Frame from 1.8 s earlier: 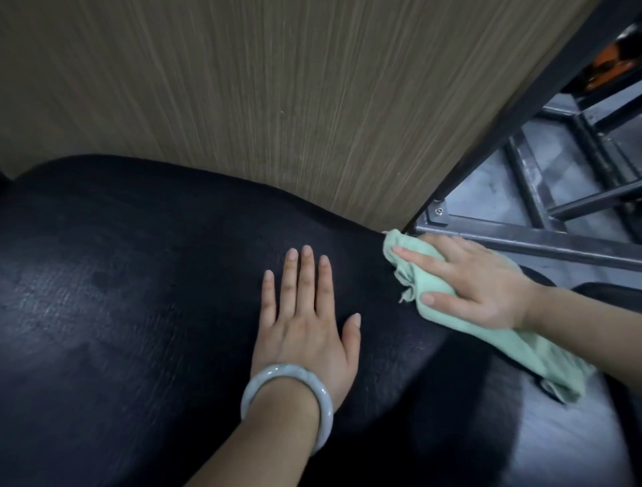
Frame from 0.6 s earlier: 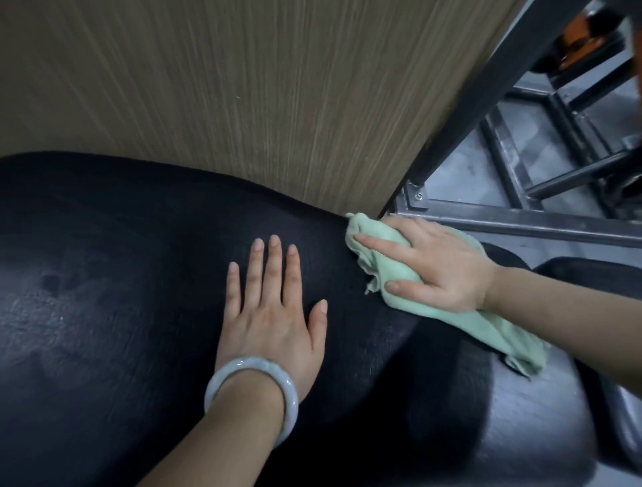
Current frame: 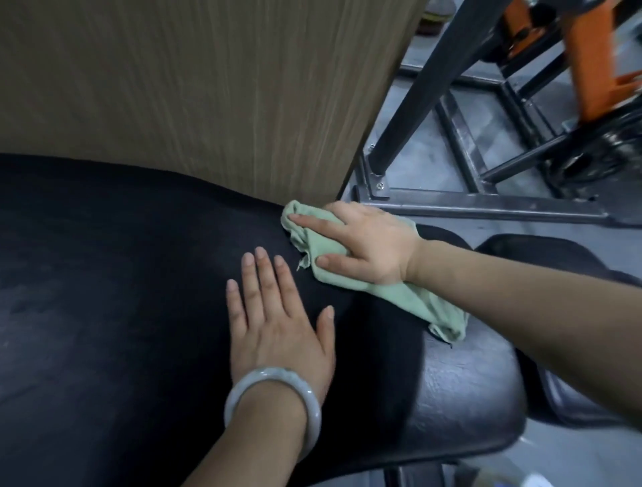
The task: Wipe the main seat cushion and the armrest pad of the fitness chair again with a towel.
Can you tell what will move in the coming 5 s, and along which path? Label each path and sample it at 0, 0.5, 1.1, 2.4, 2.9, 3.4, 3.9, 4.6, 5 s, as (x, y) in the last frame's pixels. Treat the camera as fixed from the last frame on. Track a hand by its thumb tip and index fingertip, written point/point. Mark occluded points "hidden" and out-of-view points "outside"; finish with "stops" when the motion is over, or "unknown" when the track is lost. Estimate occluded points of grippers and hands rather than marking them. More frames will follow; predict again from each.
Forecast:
light green towel: (373, 273) (369, 268) (360, 266) (399, 274) (443, 279) (453, 277) (459, 274) (467, 296) (481, 324)
right hand: (318, 256)/(292, 209) (309, 251)/(280, 204) (298, 247)/(268, 195) (340, 251)/(312, 205) (380, 255)/(354, 209) (405, 266)/(374, 223) (414, 266)/(383, 226) (424, 263)/(407, 221) (432, 283)/(421, 234)

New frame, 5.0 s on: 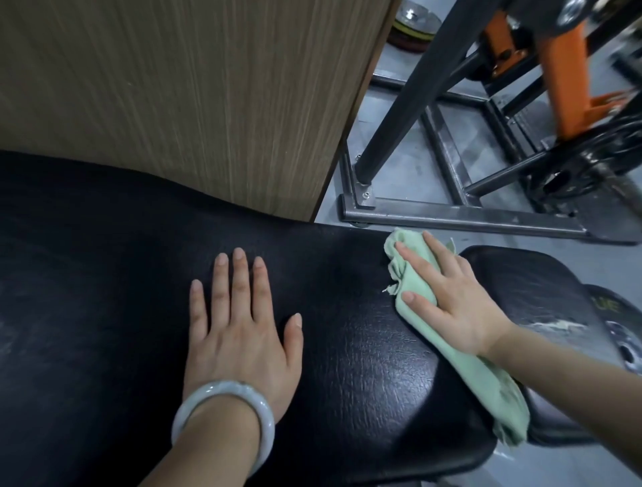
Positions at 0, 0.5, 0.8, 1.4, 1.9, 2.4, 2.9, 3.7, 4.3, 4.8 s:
light green towel: (453, 336) (459, 360) (458, 358) (458, 362) (456, 347) (452, 336) (456, 363) (444, 341) (445, 342) (448, 362)
right hand: (406, 293)/(397, 243) (421, 323)/(419, 265) (414, 295)/(413, 243) (419, 310)/(421, 254) (417, 285)/(419, 235) (405, 264)/(411, 224) (416, 301)/(426, 250) (404, 258)/(420, 222) (401, 263)/(416, 224) (415, 292)/(434, 251)

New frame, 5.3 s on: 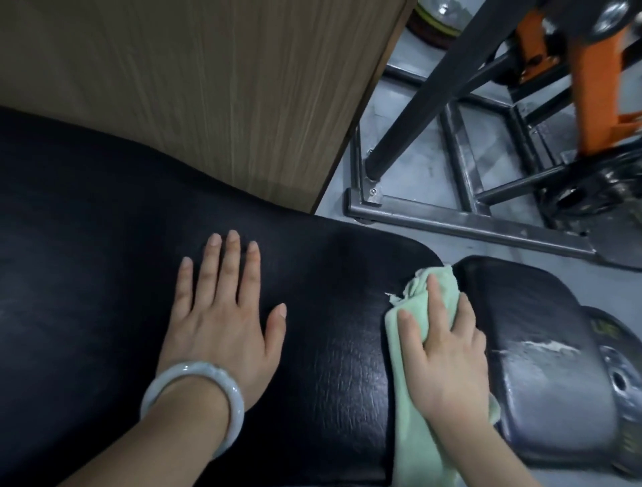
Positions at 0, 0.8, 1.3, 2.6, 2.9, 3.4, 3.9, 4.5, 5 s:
light green towel: (429, 374) (429, 375) (427, 400) (416, 402) (415, 410) (414, 400) (391, 431) (362, 440) (362, 450)
left hand: (273, 300)/(237, 248) (272, 299)/(237, 246) (272, 298)/(237, 245) (277, 295)/(245, 236) (277, 299)/(248, 232) (281, 300)/(250, 233) (278, 352)/(258, 273) (270, 381)/(245, 312) (274, 375)/(247, 310)
right hand: (407, 316)/(429, 271) (412, 286)/(440, 254) (414, 324)/(444, 283) (405, 317)/(442, 282) (402, 338)/(436, 303) (416, 324)/(448, 294) (399, 388)/(446, 370) (388, 403)/(452, 411) (398, 398)/(465, 427)

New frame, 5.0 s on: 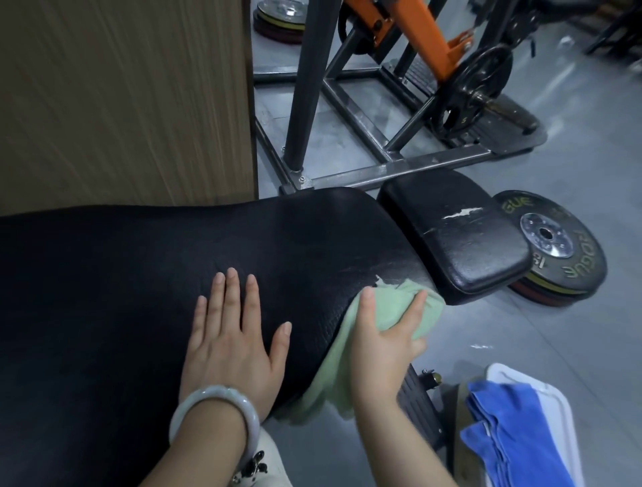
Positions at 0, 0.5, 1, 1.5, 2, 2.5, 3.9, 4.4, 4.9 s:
light green towel: (367, 335) (383, 327) (375, 330) (335, 353) (348, 344) (385, 324) (338, 347) (297, 368) (366, 333)
left hand: (279, 312)/(238, 288) (280, 314)/(241, 287) (277, 317)/(240, 284) (272, 314)/(243, 286) (275, 315)/(247, 287) (258, 341)/(251, 274) (208, 358)/(218, 312) (189, 362)/(215, 290) (187, 357)/(213, 292)
right hand: (371, 284)/(426, 284) (391, 268)/(444, 264) (386, 272)/(441, 273) (343, 298)/(407, 304) (365, 290)/(423, 298) (391, 275)/(442, 276) (342, 289)/(413, 299) (297, 312)/(369, 318) (379, 278)/(441, 292)

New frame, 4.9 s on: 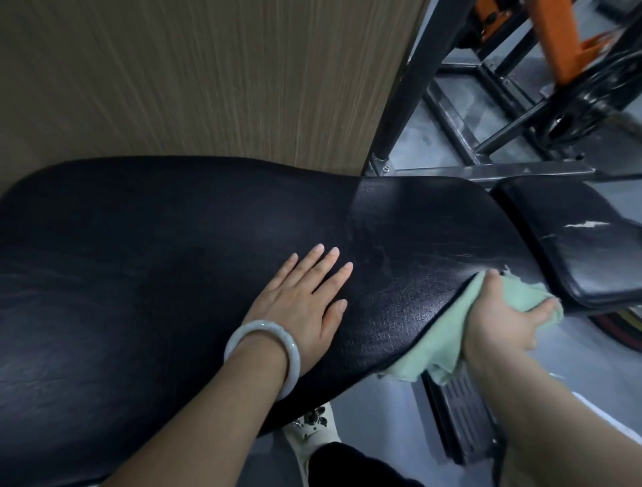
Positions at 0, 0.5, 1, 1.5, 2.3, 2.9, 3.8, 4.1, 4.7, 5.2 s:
light green towel: (469, 319) (368, 350) (387, 338) (355, 354) (334, 366) (295, 380) (317, 372) (340, 358) (295, 379) (226, 398)
left hand: (342, 295)/(352, 249) (337, 298)/(348, 249) (251, 345)/(268, 304) (240, 337)/(253, 297) (236, 333)/(254, 294) (234, 334)/(258, 289) (235, 335)/(252, 299) (238, 335)/(256, 298) (79, 347)/(96, 294) (74, 346)/(94, 290)
right hand: (500, 269)/(561, 297) (378, 293)/(448, 308) (396, 281)/(461, 299) (368, 291)/(439, 305) (348, 305)/(420, 312) (294, 330)/(365, 323) (332, 313)/(400, 313) (347, 304)/(407, 302) (279, 335)/(347, 318) (172, 379)/(241, 338)

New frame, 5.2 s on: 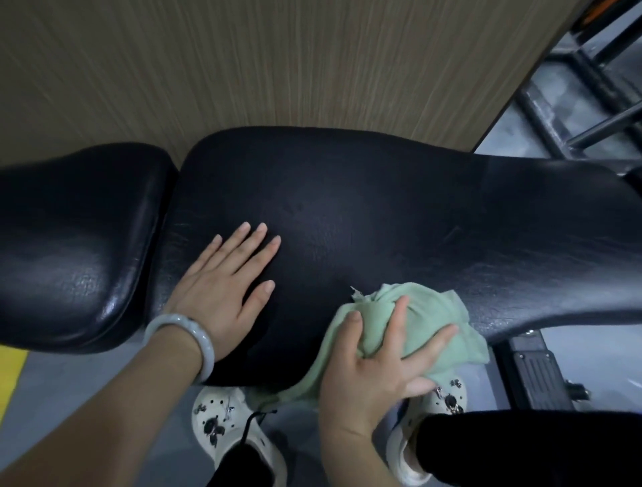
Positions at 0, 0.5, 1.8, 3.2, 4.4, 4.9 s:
light green towel: (391, 336) (456, 323) (356, 322) (260, 331) (212, 336) (231, 345)
left hand: (269, 277)/(274, 235) (268, 274)/(273, 234) (242, 264)/(247, 226) (120, 283)/(127, 247) (113, 281)/(117, 245) (114, 282)/(121, 247)
right hand: (350, 313)/(395, 290) (424, 308)/(453, 276) (306, 333)/(315, 293) (190, 330)/(215, 295) (165, 326)/(191, 286) (188, 342)/(207, 296)

